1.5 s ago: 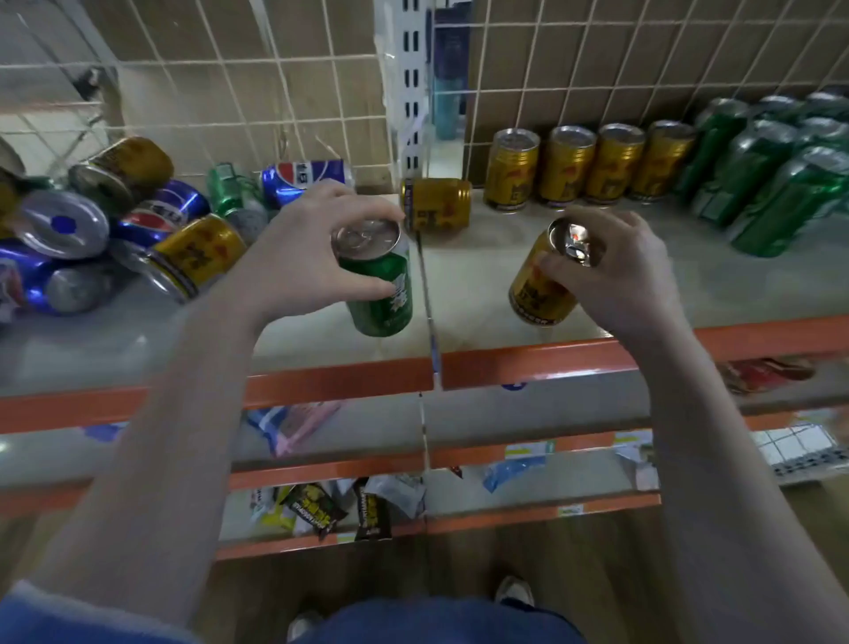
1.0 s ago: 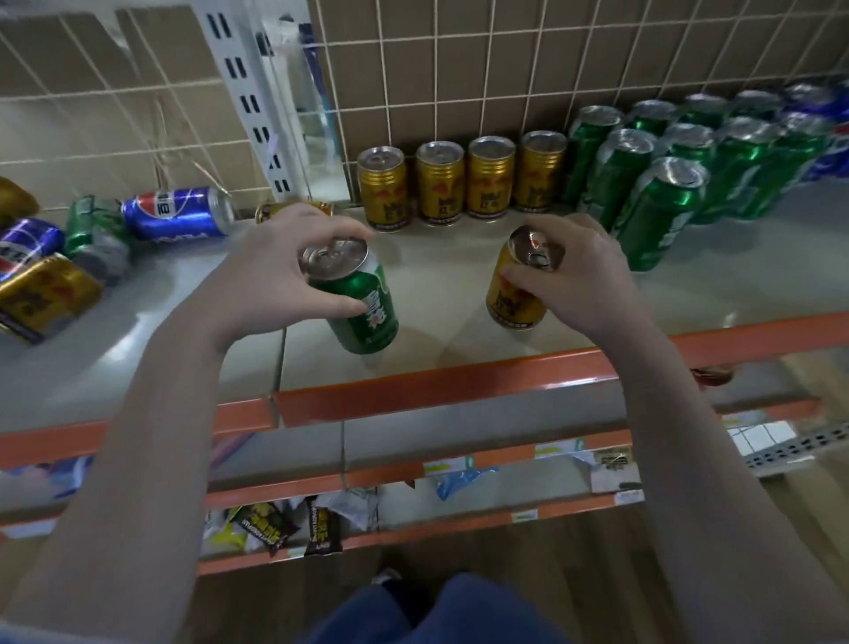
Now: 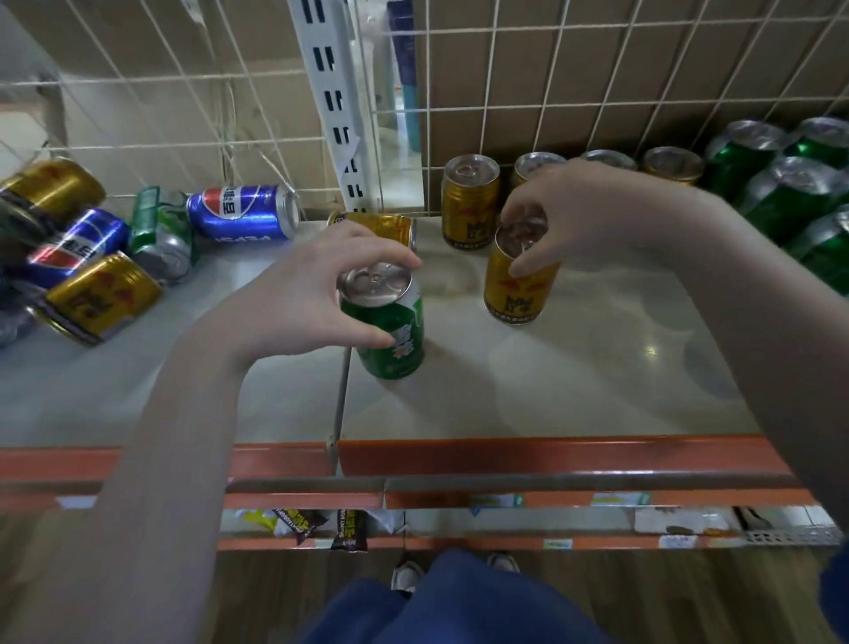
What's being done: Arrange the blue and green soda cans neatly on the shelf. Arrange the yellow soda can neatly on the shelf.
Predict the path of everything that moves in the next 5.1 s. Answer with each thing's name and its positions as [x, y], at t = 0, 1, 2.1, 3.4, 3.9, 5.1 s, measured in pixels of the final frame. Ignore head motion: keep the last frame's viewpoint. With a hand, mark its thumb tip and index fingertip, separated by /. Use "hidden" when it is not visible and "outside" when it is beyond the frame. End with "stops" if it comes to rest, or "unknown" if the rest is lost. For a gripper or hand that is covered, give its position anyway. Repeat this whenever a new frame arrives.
green soda can: [385, 321] [379, 323] outside outside outside outside
gold Red Bull can: [519, 272] [483, 241] [489, 240] stops
left hand: [403, 336]/[425, 262] [394, 336]/[421, 263] outside outside outside [515, 507]/[449, 464]
right hand: [502, 262]/[494, 214] [470, 240]/[458, 187] outside outside outside [639, 464]/[652, 412]

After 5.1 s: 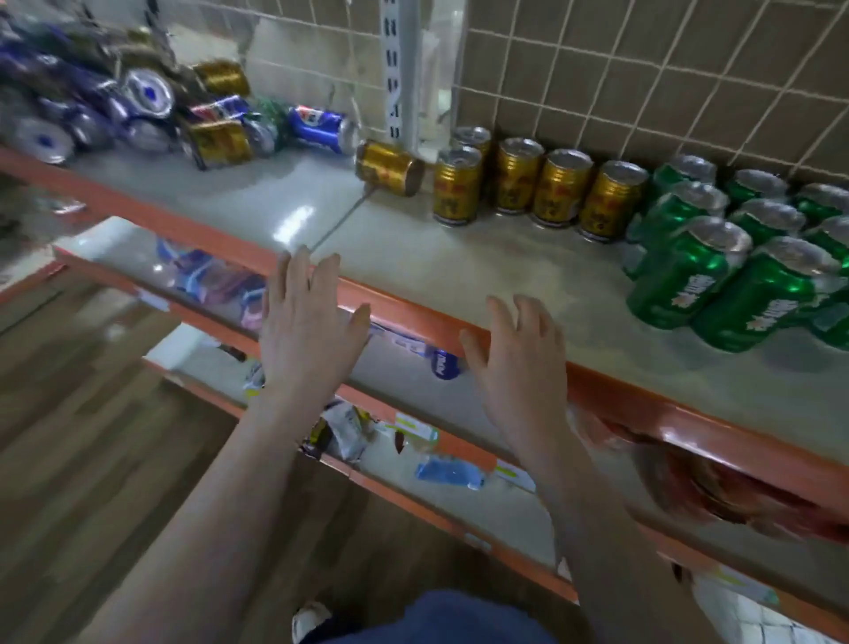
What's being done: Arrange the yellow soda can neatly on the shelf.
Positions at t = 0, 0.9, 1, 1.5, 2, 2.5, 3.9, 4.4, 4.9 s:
gold Red Bull can: hidden [31, 136] [31, 136] [31, 136] [31, 136] [26, 133] [4, 113] outside [4, 127]
left hand: [359, 302]/[332, 257] outside outside outside outside outside outside outside outside
right hand: [470, 343]/[495, 312] [107, 191]/[130, 171] [88, 176]/[107, 154] [5, 137]/[32, 108] [27, 158]/[59, 114] [20, 156]/[48, 114] outside/[26, 82] outside/[7, 88] outside/[19, 90]

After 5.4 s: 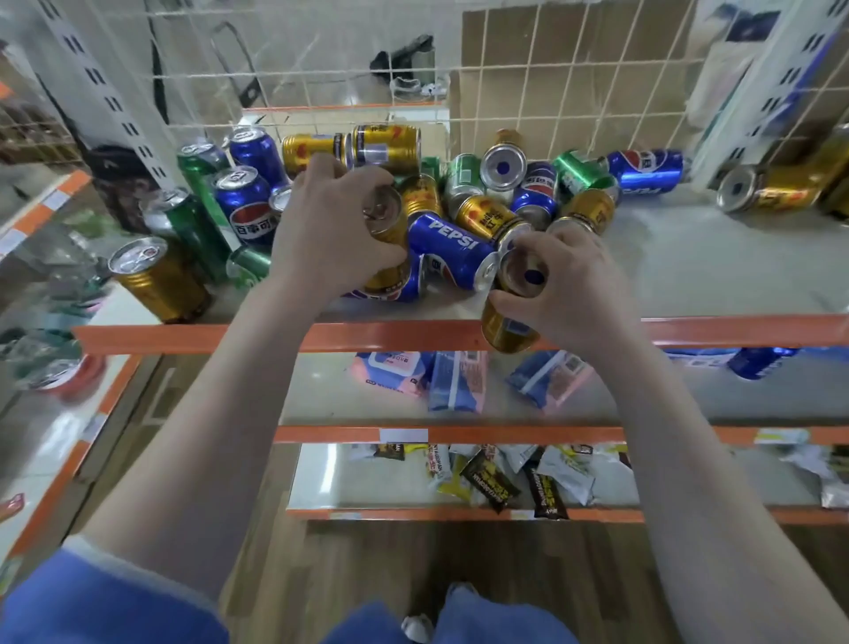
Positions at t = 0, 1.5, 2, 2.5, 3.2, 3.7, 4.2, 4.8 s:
gold Red Bull can: [383, 242] outside outside outside outside stops
gold Red Bull can: [515, 300] outside outside outside outside outside outside outside
left hand: [401, 245]/[387, 164] outside outside outside outside outside outside outside
right hand: [490, 291]/[513, 233] outside outside outside outside outside outside outside

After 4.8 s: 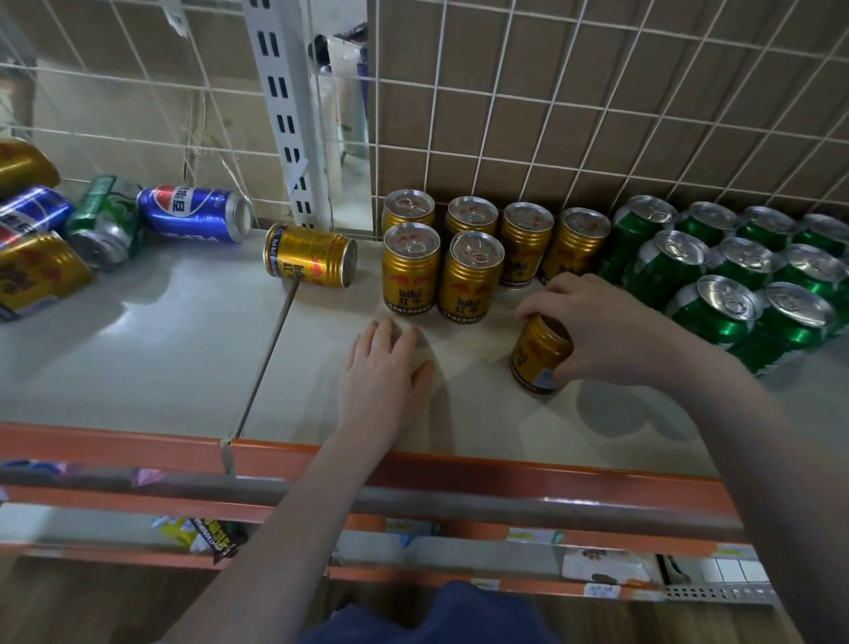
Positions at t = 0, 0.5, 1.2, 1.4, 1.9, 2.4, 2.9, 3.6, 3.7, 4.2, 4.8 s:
gold Red Bull can: [543, 351] [548, 324] [527, 283] stops
gold Red Bull can: [40, 275] [40, 275] [40, 275] [40, 275] [40, 275] [40, 275] [40, 275] [51, 264] [51, 265] [58, 274] [41, 303]
gold Red Bull can: [309, 256] [309, 256] [309, 256] [309, 256] [309, 256] [309, 256] [309, 256] [280, 255] [268, 258] [244, 282] [245, 306]
left hand: [425, 358]/[411, 325] [426, 357]/[412, 326] [425, 359]/[411, 326] [425, 358]/[412, 326] [388, 363]/[358, 324] [146, 397]/[121, 352] [58, 310]/[32, 251] [49, 291]/[30, 226] [53, 296]/[28, 226] [83, 294]/[49, 237] [62, 297]/[8, 272]
right hand: [541, 375]/[511, 308] [523, 325]/[545, 286] [516, 282]/[502, 240] [517, 272]/[509, 234] [510, 342]/[530, 300] [300, 400]/[320, 357] [235, 320]/[250, 262] [287, 273]/[282, 208] [267, 282]/[272, 213] [231, 316]/[261, 246] [227, 302]/[249, 239]

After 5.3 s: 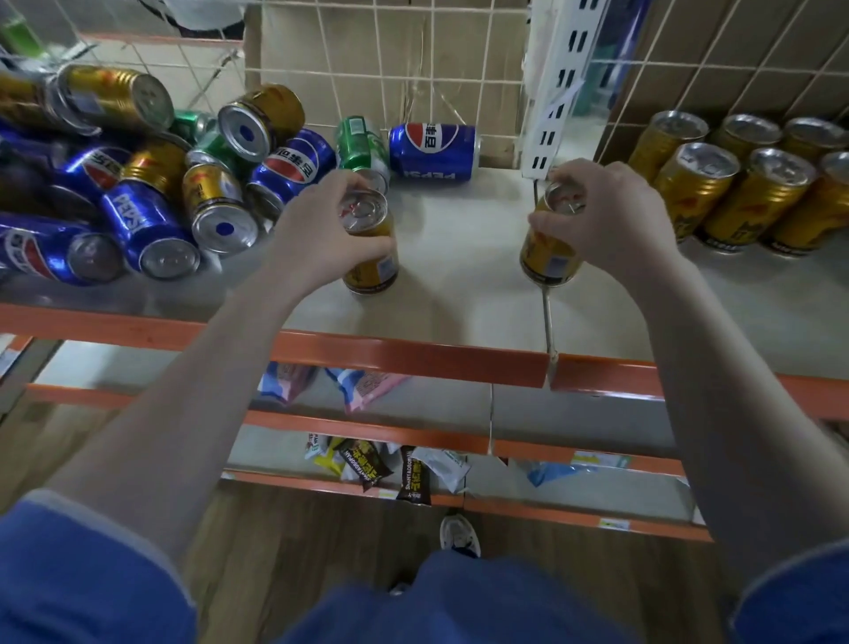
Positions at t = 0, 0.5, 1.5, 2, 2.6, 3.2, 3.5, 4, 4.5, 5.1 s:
gold Red Bull can: [367, 242] [486, 243] [802, 266] [822, 265] outside outside outside outside outside outside
gold Red Bull can: [554, 235] [696, 279] outside outside outside outside outside outside outside outside
left hand: [392, 240]/[367, 182] [522, 241]/[501, 175] outside/[803, 206] [823, 262]/outside outside outside outside outside outside [636, 276]/[615, 248]
right hand: [530, 207]/[559, 167] [683, 246]/[711, 213] outside outside outside outside outside outside outside outside/[840, 180]

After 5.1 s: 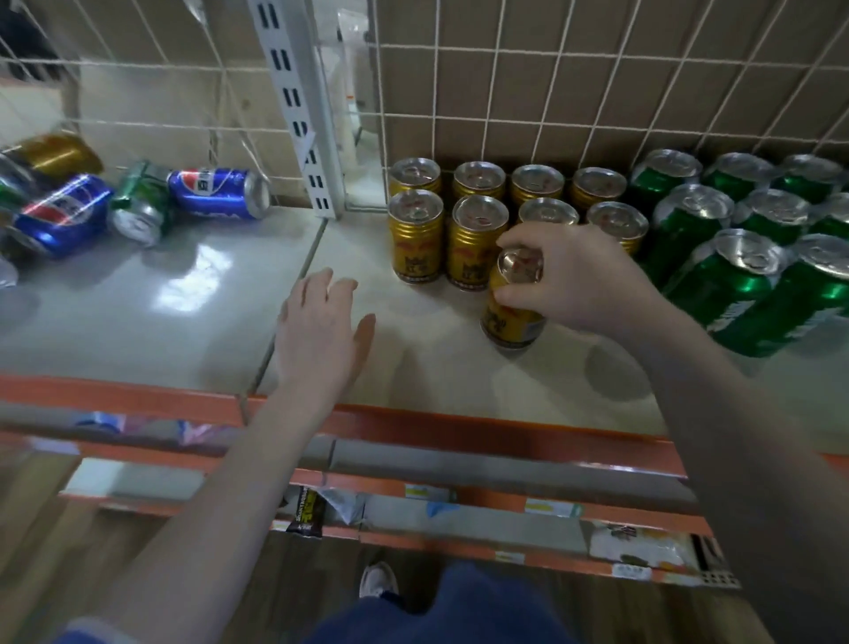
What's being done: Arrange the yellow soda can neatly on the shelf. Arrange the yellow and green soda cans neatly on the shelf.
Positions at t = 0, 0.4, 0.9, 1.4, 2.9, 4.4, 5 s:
gold Red Bull can: [515, 299] [439, 294] [416, 287] [412, 279] hidden hidden hidden
green soda can: [142, 203] [142, 203] [142, 203] [142, 203] [142, 203] [148, 229] [140, 240]
left hand: [363, 316]/[346, 289] [349, 324]/[322, 312] [348, 330]/[325, 322] [347, 326]/[329, 313] outside [13, 259]/outside outside
right hand: [489, 283]/[493, 229] [432, 289]/[401, 248] [396, 275]/[406, 244] [393, 263]/[408, 234] [91, 294]/[118, 246] [127, 263]/[152, 211] [121, 278]/[141, 219]

